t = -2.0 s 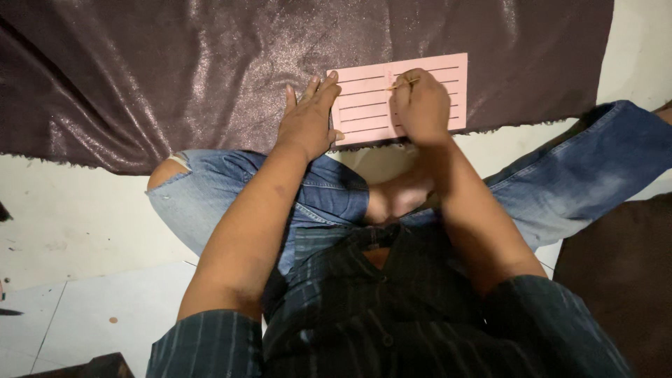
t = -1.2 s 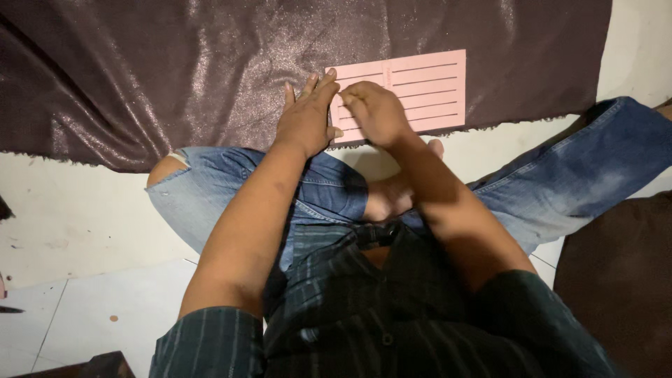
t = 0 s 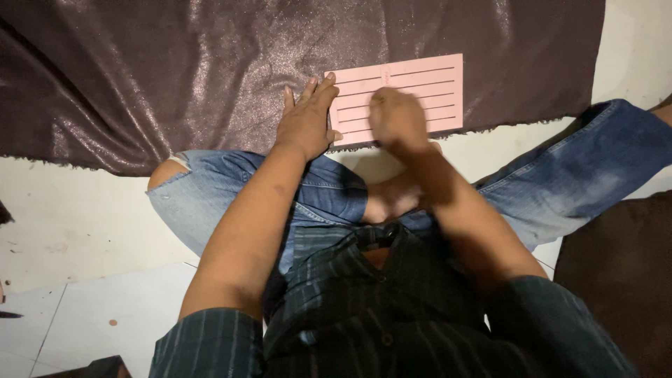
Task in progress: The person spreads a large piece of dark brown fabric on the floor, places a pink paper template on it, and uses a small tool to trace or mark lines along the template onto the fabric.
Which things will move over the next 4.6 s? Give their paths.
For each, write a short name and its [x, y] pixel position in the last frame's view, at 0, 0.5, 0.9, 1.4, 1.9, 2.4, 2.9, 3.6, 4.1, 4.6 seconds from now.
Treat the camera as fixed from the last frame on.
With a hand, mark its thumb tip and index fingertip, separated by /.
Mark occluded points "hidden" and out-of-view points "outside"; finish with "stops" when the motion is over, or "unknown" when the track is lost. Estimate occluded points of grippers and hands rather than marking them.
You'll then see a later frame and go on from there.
thin marking tool: [378, 100] [388, 101] [398, 108] [345, 127] [343, 129] [350, 129] [402, 124] [390, 122] hidden hidden
right hand: [373, 101]/[372, 103] [385, 104]/[382, 101] [399, 106]/[397, 106] [343, 131]/[341, 125] [343, 132]/[342, 127] [350, 127]/[349, 125] [401, 121]/[399, 123] [387, 131]/[387, 132] [376, 131]/[377, 131] [454, 101]/[442, 104]

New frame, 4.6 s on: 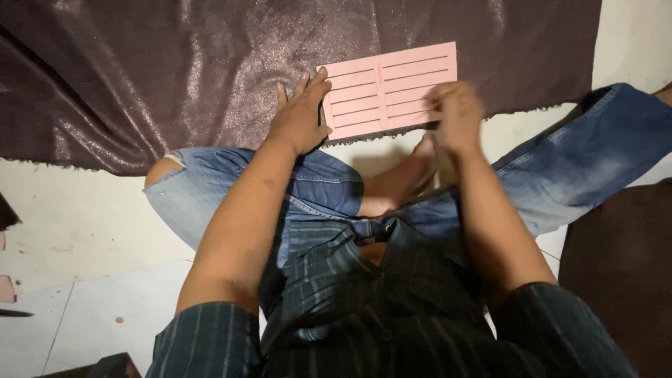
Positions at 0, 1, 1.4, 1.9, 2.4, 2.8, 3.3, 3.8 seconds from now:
pink slotted paper template: [391, 91] [512, 21] [446, 37] [411, 9] [398, 14] [388, 16] [383, 18] [376, 24]
thin marking tool: hidden [542, 87] [516, 82] [504, 30] [483, 33] [477, 34] [477, 32] [463, 51]
left hand: [327, 132]/[328, 84] [331, 142]/[339, 108] [328, 121]/[326, 112] [230, 35]/[225, 29] [288, 48]/[272, 21] [300, 59]/[313, 36] [298, 59]/[310, 40] [295, 61]/[305, 42]
right hand: [450, 91]/[438, 95] [529, 75]/[532, 71] [493, 79]/[500, 66] [475, 34]/[485, 21] [461, 35]/[469, 24] [452, 38]/[458, 25] [464, 37]/[466, 29] [456, 56]/[456, 38]

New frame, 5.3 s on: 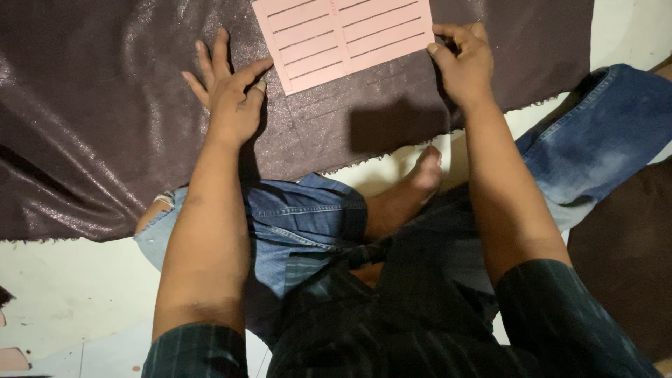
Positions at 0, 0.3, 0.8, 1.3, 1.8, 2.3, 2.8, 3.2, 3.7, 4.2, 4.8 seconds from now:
pink slotted paper template: [345, 33] [346, 34] [343, 33] [351, 28] [360, 21] [365, 22] [362, 34] [352, 38] stops
left hand: [263, 90]/[273, 64] [262, 89]/[273, 65] [263, 87]/[269, 66] [226, 65]/[228, 50] [179, 38]/[187, 33] [254, 58]/[236, 32] [265, 73]/[267, 47] [262, 75]/[266, 50] [262, 75]/[268, 50] [260, 76]/[269, 48] [259, 76]/[273, 46]
right hand: [431, 48]/[437, 29] [433, 51]/[437, 32] [442, 49]/[440, 37] [439, 46]/[449, 36] [449, 42]/[460, 35] [453, 42]/[463, 37] [453, 49]/[452, 33] [449, 50]/[447, 36] stops

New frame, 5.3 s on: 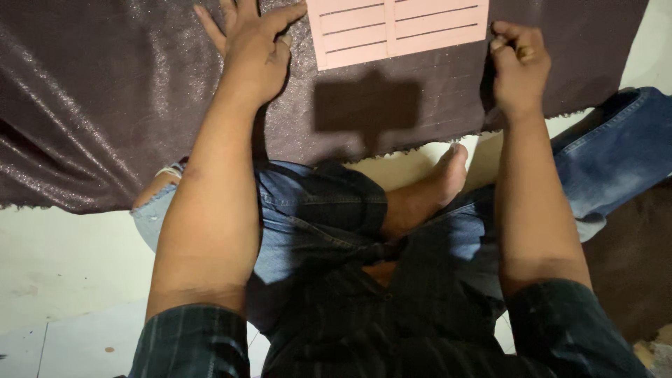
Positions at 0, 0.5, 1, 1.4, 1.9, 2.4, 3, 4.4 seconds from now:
thin marking tool: [522, 50] [509, 84] [418, 29] [347, 13] [343, 13] [339, 40] [344, 56] outside
left hand: [286, 38]/[305, 8] [394, 77]/[399, 48] [400, 102]/[397, 58] [407, 78]/[406, 38] [408, 98]/[407, 52] [416, 90]/[419, 51] [419, 75]/[420, 54] [401, 79]/[405, 60]
right hand: [502, 42]/[498, 30] [542, 56]/[527, 62] [417, 28]/[414, 23] [355, 12]/[353, 12] [342, 14]/[339, 13] [339, 40]/[335, 36] [343, 61]/[343, 58] outside

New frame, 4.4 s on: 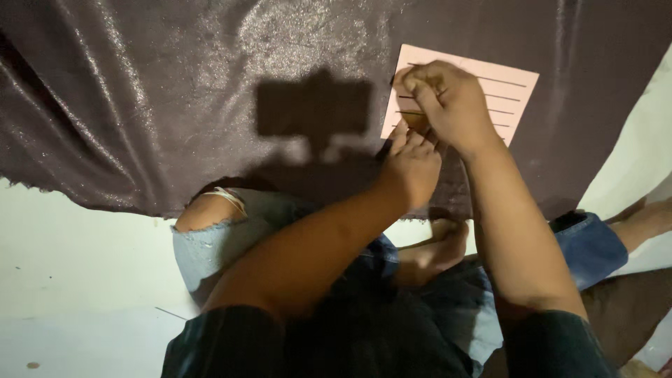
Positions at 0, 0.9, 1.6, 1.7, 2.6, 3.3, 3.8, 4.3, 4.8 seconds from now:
thin marking tool: [415, 76] [418, 33] [429, 42] [449, 44] [455, 53] [497, 51] [491, 49] [540, 67] [534, 68]
left hand: [432, 162]/[437, 147] [427, 166]/[436, 125] [422, 163]/[438, 125] [422, 163]/[438, 126] [418, 145]/[431, 129] [406, 131]/[435, 77] [414, 101]/[423, 68] [423, 104]/[460, 65] [422, 109]/[459, 66]
right hand: [416, 81]/[414, 75] [419, 36]/[416, 28] [434, 49]/[427, 42] [442, 49]/[438, 43] [456, 59]/[452, 55] [489, 52]/[486, 49] [490, 49]/[484, 47] [535, 64]/[530, 64] [535, 67]/[528, 67]

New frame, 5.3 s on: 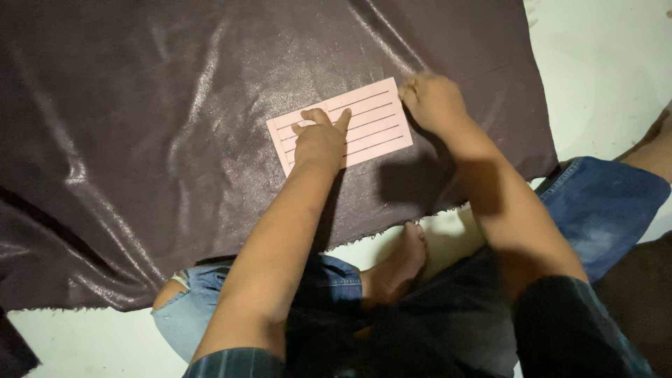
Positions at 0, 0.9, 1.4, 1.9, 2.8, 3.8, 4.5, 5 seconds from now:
thin marking tool: [407, 86] [415, 108] [418, 124] [426, 137] [427, 143] [363, 151] [396, 134] [385, 139]
left hand: [325, 153]/[344, 108] [331, 150]/[342, 114] [332, 152]/[342, 118] [330, 151]/[342, 117] [317, 165]/[332, 123] [323, 164]/[312, 117] [321, 160]/[313, 117] [317, 160]/[314, 117]
right hand: [403, 87]/[406, 92] [410, 109]/[409, 114] [413, 124]/[411, 124] [418, 135]/[417, 134] [420, 143]/[420, 140] [364, 150]/[365, 147] [390, 137]/[389, 136] [385, 142]/[384, 140]

